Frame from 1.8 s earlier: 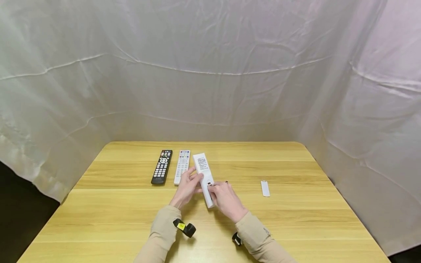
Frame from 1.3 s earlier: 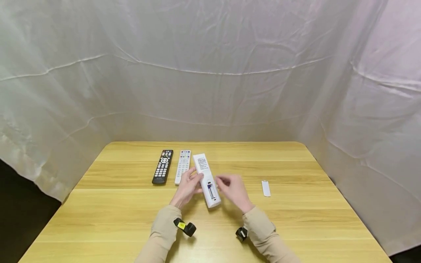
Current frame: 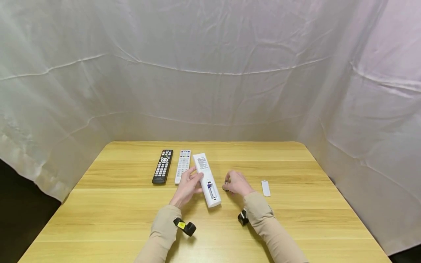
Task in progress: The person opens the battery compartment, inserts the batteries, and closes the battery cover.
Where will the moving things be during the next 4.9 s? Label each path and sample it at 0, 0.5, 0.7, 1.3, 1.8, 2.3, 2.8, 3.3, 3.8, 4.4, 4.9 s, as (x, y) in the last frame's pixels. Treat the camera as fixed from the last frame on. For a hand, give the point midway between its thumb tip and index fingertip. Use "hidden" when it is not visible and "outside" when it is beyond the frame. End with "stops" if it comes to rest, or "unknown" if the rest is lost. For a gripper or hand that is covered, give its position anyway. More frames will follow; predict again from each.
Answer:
blue battery: (227, 183) (226, 182) (225, 181) (220, 180) (215, 186) (214, 188) stops
right hand: (226, 186) (227, 184) (226, 182) (223, 183) (219, 190) (216, 192) (214, 193) (217, 195) (218, 195) (219, 194) (226, 184)

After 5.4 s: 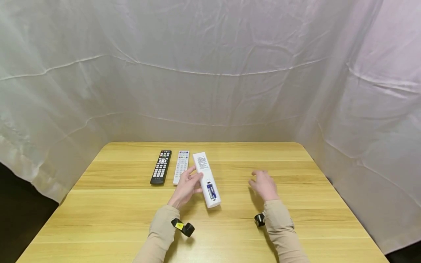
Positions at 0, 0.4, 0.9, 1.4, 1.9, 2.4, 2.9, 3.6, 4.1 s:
white battery cover: (263, 187) (262, 187) (261, 186) (256, 184) (230, 176) (215, 181) (212, 186) stops
right hand: (252, 177) (259, 180) (262, 184) (256, 178) (229, 172) (214, 181) (210, 185) stops

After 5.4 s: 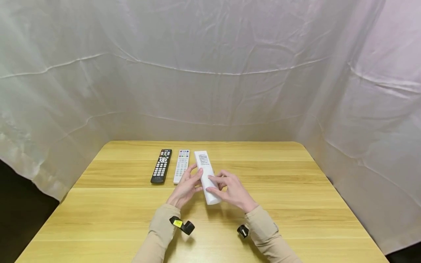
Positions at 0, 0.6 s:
right hand: (210, 184) (220, 176)

